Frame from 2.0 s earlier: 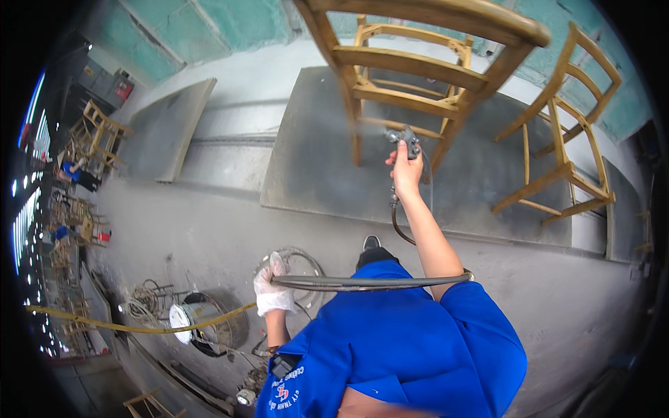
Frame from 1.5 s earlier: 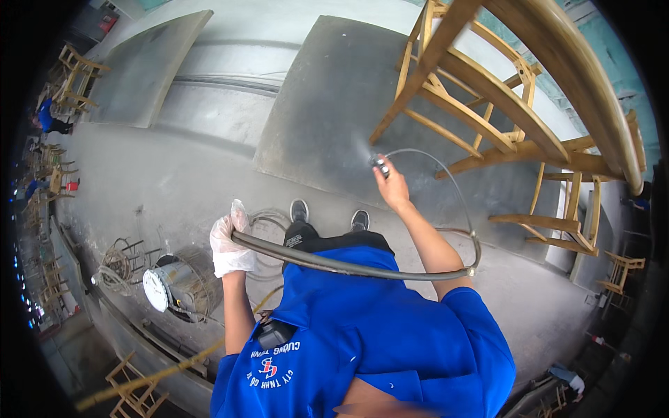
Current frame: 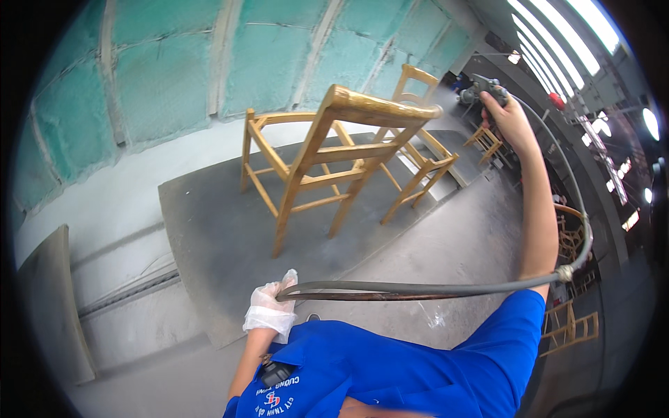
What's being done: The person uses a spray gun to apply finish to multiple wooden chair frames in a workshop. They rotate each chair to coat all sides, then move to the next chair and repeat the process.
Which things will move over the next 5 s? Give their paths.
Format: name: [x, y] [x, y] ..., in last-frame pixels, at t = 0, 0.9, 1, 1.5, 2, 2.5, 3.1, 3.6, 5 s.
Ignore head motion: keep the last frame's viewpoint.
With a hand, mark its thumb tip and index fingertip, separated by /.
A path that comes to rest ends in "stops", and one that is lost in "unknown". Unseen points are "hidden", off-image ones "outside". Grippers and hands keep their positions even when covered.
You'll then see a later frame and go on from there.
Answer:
metal spray gun: [485, 93] [355, 216] [352, 221] [361, 220] [361, 201] [431, 162] [434, 193] [388, 230] [447, 271]
wooden chair frame: [319, 162] [319, 162] [319, 162] [319, 162] [319, 162] [319, 162] [319, 162] [319, 162] [327, 180]
grey spray hose pair: [429, 291] [372, 324] [369, 323] [354, 304] [355, 318] [364, 336] [360, 350] [324, 327] [332, 300]
left hand: [293, 279]/[287, 296] [254, 297]/[259, 316] [253, 299]/[257, 318] [249, 301]/[253, 318] [253, 294]/[257, 316] [251, 290]/[257, 312] [256, 287]/[259, 310] [241, 307]/[240, 322] [250, 119]/[247, 121]
right hand: [482, 93]/[485, 101] [361, 226]/[354, 206] [356, 232]/[349, 212] [357, 224]/[359, 213] [357, 204]/[356, 203] [423, 166]/[426, 159] [438, 198]/[439, 170] [385, 229]/[384, 230] [446, 270]/[442, 274]

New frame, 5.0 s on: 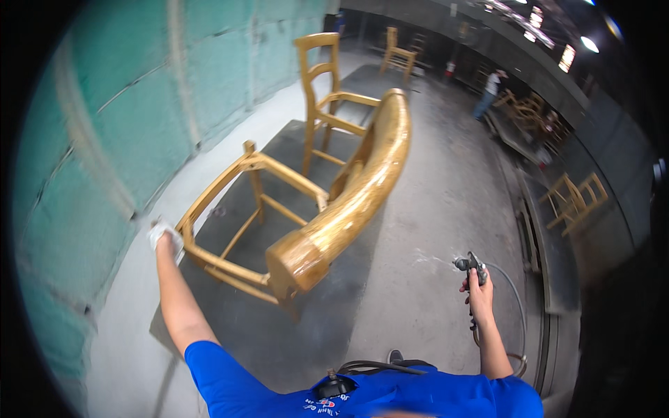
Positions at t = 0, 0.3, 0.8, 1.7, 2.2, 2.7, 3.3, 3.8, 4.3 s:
metal spray gun: [474, 268] [479, 268] [429, 225] [464, 136] [389, 208] [369, 230] [382, 254] [382, 279] [361, 292]
wooden chair frame: [282, 225] [280, 211] [239, 243] [300, 218] [303, 239] stops
grey spray hose pair: [382, 366] [378, 361] [397, 340] [493, 294] [424, 345] [429, 329] [458, 329] [462, 338] [453, 336]
left hand: [163, 218]/[163, 220] [168, 216]/[171, 221] [139, 314]/[146, 315] [283, 336]/[272, 354] [377, 380]/[379, 384] [396, 382]/[391, 383] [392, 359]/[404, 365] [391, 363]/[406, 372] [390, 372]/[406, 378]
right hand: [473, 269]/[470, 272] [477, 266]/[475, 267] [434, 221]/[426, 221] [476, 144]/[454, 145] [389, 206]/[384, 214] [365, 228]/[362, 230] [385, 258]/[371, 250] [387, 279]/[374, 284] [361, 295]/[352, 290]

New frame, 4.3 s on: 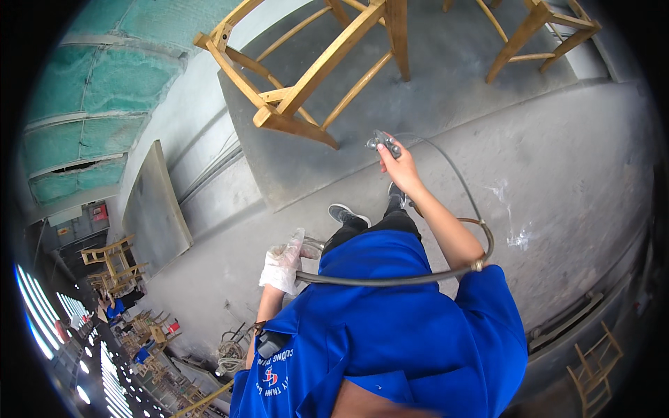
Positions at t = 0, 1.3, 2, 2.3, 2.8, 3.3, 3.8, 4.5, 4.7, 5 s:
metal spray gun: [385, 143] [517, 166] [556, 204] [552, 214] [541, 146] [482, 136] [438, 89] [461, 101] [429, 111] [402, 128]
wooden chair frame: [308, 50] [308, 50] [301, 36] [321, 20] [347, 14] stops
grey spray hose pair: [387, 281] [374, 280] [404, 279] [426, 273] [411, 260] [411, 238] [381, 290] [380, 289] [381, 289] [383, 294]
left hand: [300, 232]/[309, 253] [257, 108]/[236, 73] [273, 149]/[253, 103] [352, 98]/[307, 64] [384, 176]/[379, 174] [315, 185]/[328, 211] [278, 188]/[303, 217] [268, 219]/[298, 244] [276, 220]/[304, 247] [284, 220]/[310, 249]
right hand: [378, 145]/[381, 134] [518, 179]/[524, 152] [564, 214]/[545, 200] [562, 222]/[545, 206] [545, 148]/[526, 142] [475, 129]/[478, 127] [443, 111]/[435, 69] [448, 104]/[459, 91] [419, 115]/[426, 100] [396, 136]/[401, 114]

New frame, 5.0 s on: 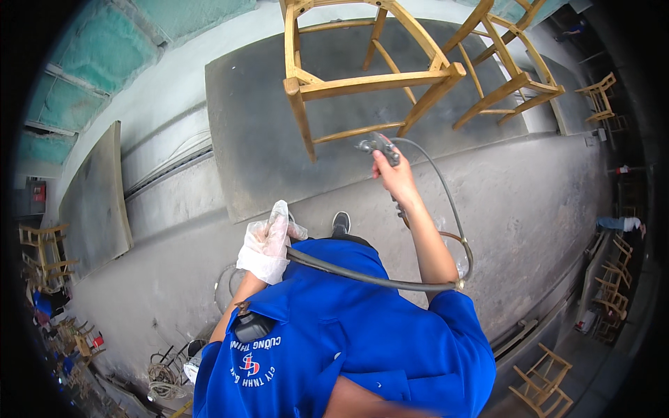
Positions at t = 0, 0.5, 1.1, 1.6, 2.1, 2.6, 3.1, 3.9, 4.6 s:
metal spray gun: [382, 147] [483, 143] [403, 148] [352, 161] [297, 186] [285, 157] [403, 91] [461, 58] [363, 17]
grey spray hose pair: [371, 279] [387, 290] [374, 292] [336, 272] [272, 281] [241, 303] [268, 310] [466, 233] [422, 187]
left hand: [282, 203]/[297, 239] [303, 192]/[313, 229] [283, 199]/[295, 236] [233, 215]/[255, 248] [182, 214]/[207, 244] [173, 190]/[194, 220] [213, 184]/[224, 226] [372, 165]/[372, 207] [309, 186]/[335, 218]
right hand: [377, 152]/[381, 137] [473, 148]/[485, 130] [398, 160]/[395, 135] [345, 159]/[349, 154] [301, 201]/[295, 178] [292, 180]/[282, 141] [385, 94]/[396, 94] [462, 68]/[456, 74] [357, 23]/[361, 25]

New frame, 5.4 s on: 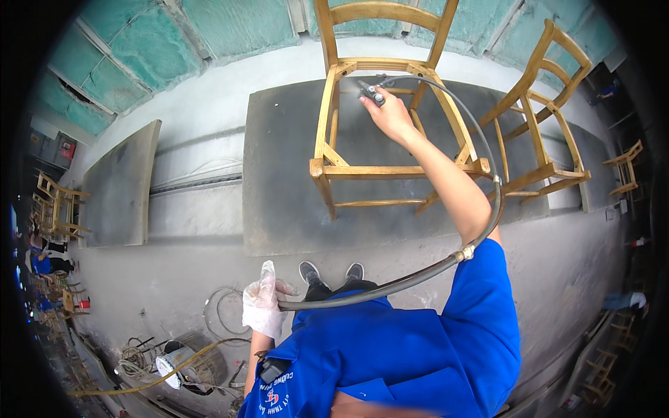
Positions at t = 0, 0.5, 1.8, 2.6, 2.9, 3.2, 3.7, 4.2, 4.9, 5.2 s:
metal spray gun: [371, 93] [421, 92] [453, 81] [492, 105] [459, 138] [444, 151] [463, 150] [451, 245] [375, 165] [374, 165]
grey spray hose pair: [382, 291] [383, 304] [405, 297] [433, 280] [415, 276] [407, 266] [413, 280] [386, 309] [337, 293] [333, 294]
left hand: [265, 265]/[285, 293] [269, 252]/[287, 283] [305, 240]/[313, 272] [360, 246]/[364, 279] [352, 243]/[357, 275] [344, 243]/[348, 271] [350, 243]/[353, 271] [338, 243]/[334, 273] [267, 244]/[273, 273] [264, 246]/[270, 275]
right hand: [364, 100]/[371, 90] [415, 104]/[423, 85] [448, 90]/[453, 75] [489, 103]/[481, 112] [457, 136]/[451, 144] [442, 147]/[436, 153] [467, 148]/[456, 150] [458, 235]/[448, 236] [369, 162]/[367, 166] [367, 164]/[370, 167]

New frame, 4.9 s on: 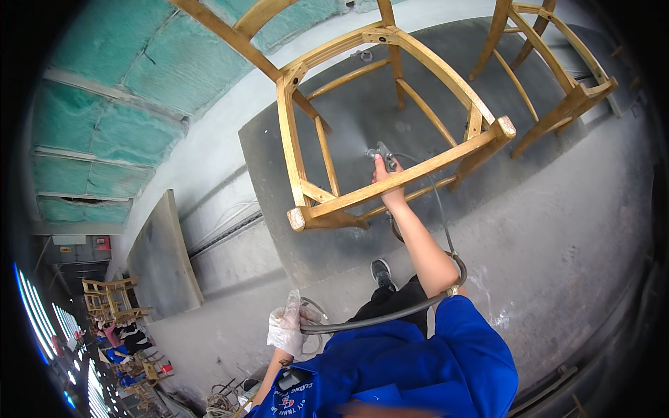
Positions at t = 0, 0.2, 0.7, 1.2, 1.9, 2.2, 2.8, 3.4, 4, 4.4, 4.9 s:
metal spray gun: [384, 157] [383, 158] [403, 150] [417, 152] [492, 240] [365, 126] [258, 145] [216, 108] hidden hidden hidden
grey spray hose pair: [382, 319] [378, 321] [371, 325] [373, 323] [419, 358] [399, 382] [262, 353] [248, 358] [351, 366] [417, 340] [408, 331]
left hand: [293, 294]/[310, 318] [291, 296]/[308, 321] [282, 301]/[299, 325] [283, 307]/[297, 329] [347, 293]/[358, 319] [307, 300]/[326, 329] [233, 337]/[257, 351] [223, 317]/[246, 335] [232, 315]/[268, 334] [266, 327]/[308, 345] [258, 323]/[297, 341]
right hand: [375, 158]/[376, 161] [374, 160]/[380, 160] [392, 155]/[392, 163] [413, 155]/[411, 157] [486, 235]/[482, 242] [355, 142]/[381, 163] [258, 154]/[271, 144] [219, 120]/[224, 99] unknown

